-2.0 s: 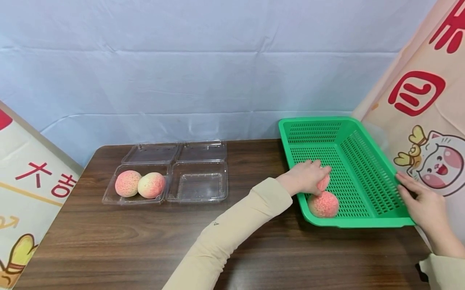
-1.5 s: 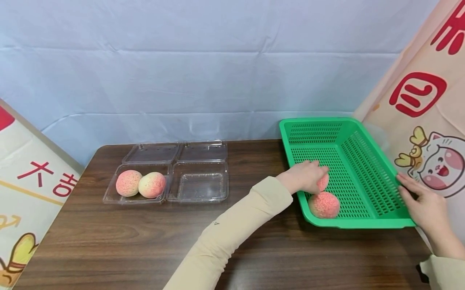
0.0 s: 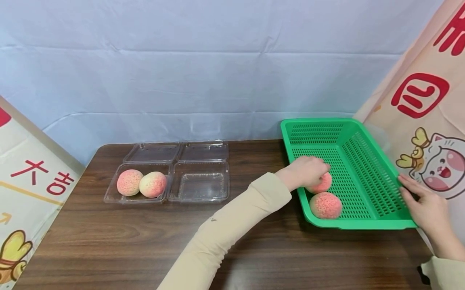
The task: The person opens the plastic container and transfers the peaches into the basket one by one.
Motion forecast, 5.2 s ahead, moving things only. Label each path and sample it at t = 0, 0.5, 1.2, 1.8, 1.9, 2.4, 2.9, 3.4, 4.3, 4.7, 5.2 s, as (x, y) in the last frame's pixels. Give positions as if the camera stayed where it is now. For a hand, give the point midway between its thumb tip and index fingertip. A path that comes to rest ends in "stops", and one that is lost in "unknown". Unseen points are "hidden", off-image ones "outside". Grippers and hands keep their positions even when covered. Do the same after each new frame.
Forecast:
left hand: (330, 174) (325, 175) (319, 173) (309, 173) (307, 173) (299, 175) (292, 177) (286, 181) (276, 186) (270, 187) (264, 189)

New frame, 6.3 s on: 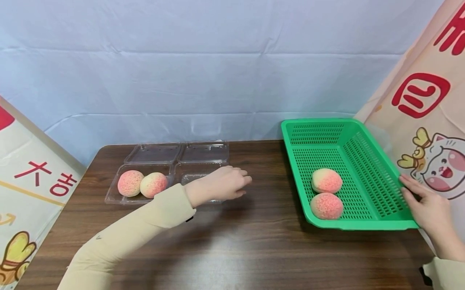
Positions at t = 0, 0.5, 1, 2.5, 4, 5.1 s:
left hand: (251, 188) (246, 187) (238, 185) (216, 183) (199, 182) (184, 178)

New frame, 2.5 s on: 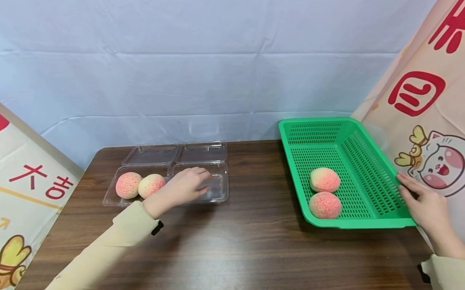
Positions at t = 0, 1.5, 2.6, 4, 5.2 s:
left hand: (215, 184) (198, 183) (182, 179) (167, 180) (164, 183)

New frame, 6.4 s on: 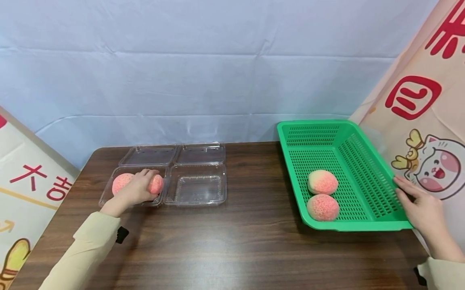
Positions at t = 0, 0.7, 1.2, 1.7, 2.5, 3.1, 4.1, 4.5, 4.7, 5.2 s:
pink and yellow peach: (151, 184) (150, 182) (148, 179) (148, 177) (149, 176) (151, 176) (155, 175) (158, 176) (159, 176) (162, 176)
left hand: (163, 184) (161, 181) (158, 179) (158, 176) (159, 175) (161, 175) (166, 174) (169, 174) (170, 175) (173, 174)

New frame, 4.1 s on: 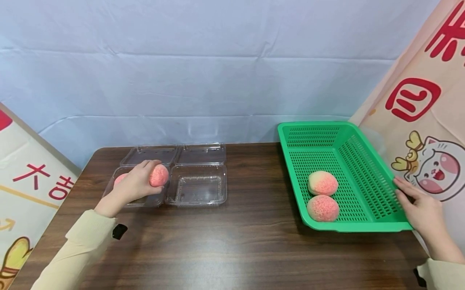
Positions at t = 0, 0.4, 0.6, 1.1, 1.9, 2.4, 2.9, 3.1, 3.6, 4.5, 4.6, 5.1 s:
pink and yellow peach: (156, 176) (159, 176) (159, 176) (163, 176) (171, 175) (173, 175) (178, 175) (180, 175) (183, 175) (191, 175) (191, 175) (197, 174)
left hand: (167, 174) (170, 175) (171, 175) (174, 175) (181, 174) (184, 173) (189, 174) (191, 174) (194, 174) (202, 174) (203, 174) (208, 173)

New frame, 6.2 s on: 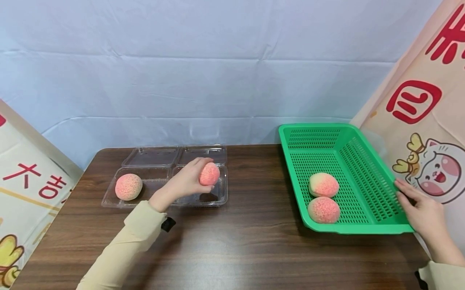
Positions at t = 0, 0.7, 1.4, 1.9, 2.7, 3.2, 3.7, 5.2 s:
pink and yellow peach: (208, 175) (213, 175) (221, 175) (228, 175) (238, 176) (243, 176) (251, 175) (274, 172)
left hand: (218, 174) (224, 175) (232, 174) (239, 175) (248, 176) (254, 176) (262, 175) (284, 172)

